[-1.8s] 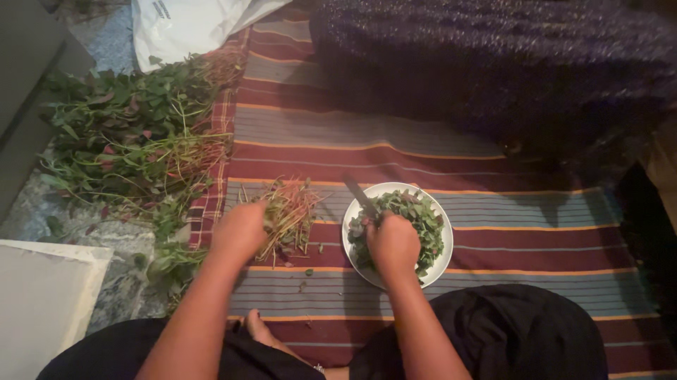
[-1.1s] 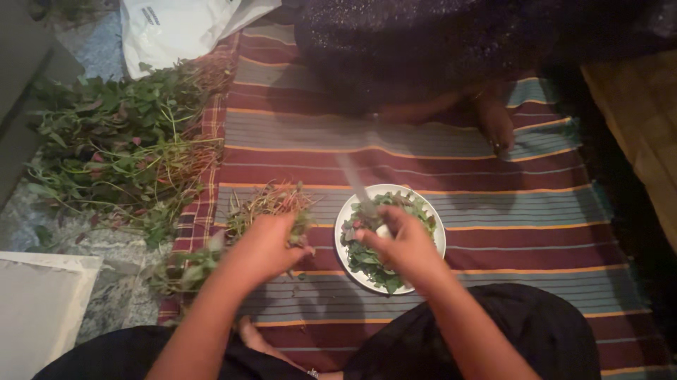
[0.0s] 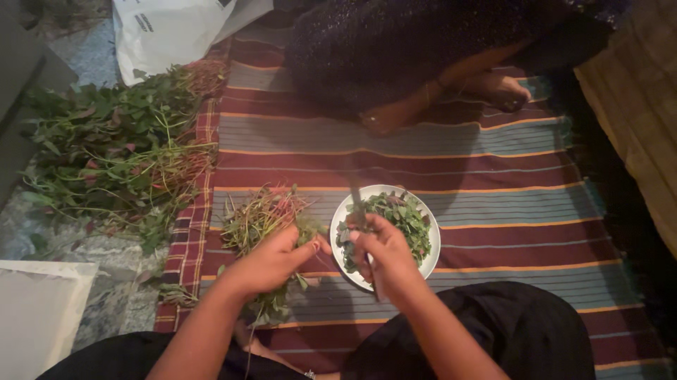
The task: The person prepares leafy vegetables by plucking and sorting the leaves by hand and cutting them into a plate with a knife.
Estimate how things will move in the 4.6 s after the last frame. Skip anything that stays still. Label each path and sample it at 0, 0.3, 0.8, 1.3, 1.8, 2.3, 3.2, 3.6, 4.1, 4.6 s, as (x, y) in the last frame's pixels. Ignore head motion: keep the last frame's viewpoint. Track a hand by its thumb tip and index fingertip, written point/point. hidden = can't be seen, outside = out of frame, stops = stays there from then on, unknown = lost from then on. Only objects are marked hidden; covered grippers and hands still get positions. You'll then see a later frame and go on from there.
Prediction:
kitchen knife: (363, 227) (349, 226) (350, 227) (363, 217) (356, 234) (361, 230) (366, 248) (392, 278) stops
bunch of leafy green sprigs: (286, 269) (295, 268) (298, 277) (305, 271) (309, 255) (305, 258) (305, 261) (333, 289) (346, 281) (348, 280)
left hand: (317, 244)/(317, 249) (330, 250)/(317, 219) (335, 265)/(329, 232) (339, 266)/(332, 272) (329, 245)/(330, 245) (327, 252)/(318, 252) (327, 251)/(321, 251) (362, 306)/(350, 278) (360, 281)/(351, 270) (358, 286)/(348, 272)
right hand: (351, 236)/(350, 224) (336, 247)/(337, 225) (330, 245)/(334, 233) (351, 240)/(352, 234) (337, 260)/(333, 233) (342, 249)/(344, 239) (337, 259)/(341, 238) (360, 283)/(363, 283) (364, 279)/(368, 276) (361, 293)/(365, 271)

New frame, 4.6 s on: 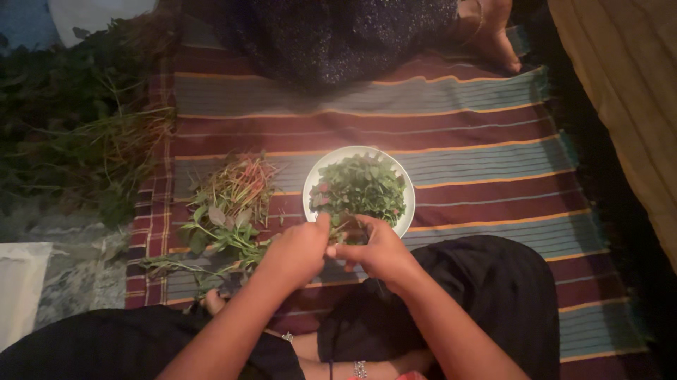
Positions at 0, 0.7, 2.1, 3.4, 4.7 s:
kitchen knife: (365, 234) (364, 218) (354, 208) stops
bunch of leafy green sprigs: (319, 239) (327, 225) (327, 226) (324, 212) (326, 211)
left hand: (329, 244)/(319, 231) (335, 239)/(331, 200) (340, 216)/(334, 216) (332, 210)/(329, 208) (340, 217)/(331, 205)
right hand: (332, 250)/(336, 229) (339, 225)/(342, 225) (351, 201)/(351, 217) (342, 197)/(336, 212) (346, 192)/(342, 212)

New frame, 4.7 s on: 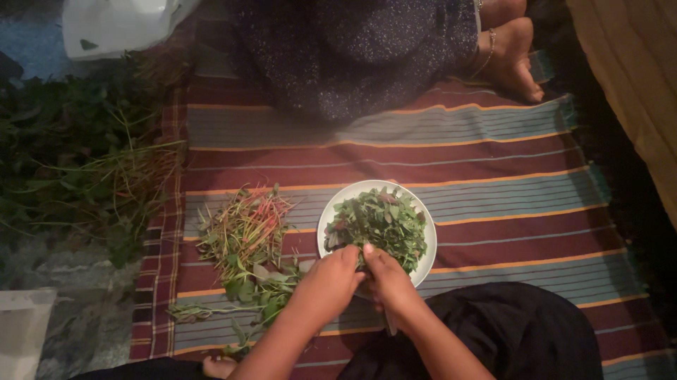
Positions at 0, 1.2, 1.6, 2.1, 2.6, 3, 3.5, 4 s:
bunch of leafy green sprigs: (347, 268) (351, 267) (353, 256) (353, 261) (355, 258) (354, 262) (358, 267) (363, 253)
left hand: (363, 275)/(352, 262) (351, 264)/(347, 264) (345, 262)/(344, 256) (352, 268)/(348, 259) (348, 262)/(351, 258) (349, 262)/(350, 226) (364, 256)/(354, 251) (369, 251)/(363, 247)
right hand: (368, 246)/(363, 267) (372, 244)/(379, 281) (373, 242)/(377, 274) (367, 248)/(367, 267) (372, 240)/(379, 272) (366, 244)/(361, 267) (377, 241)/(369, 262) (378, 241)/(377, 265)

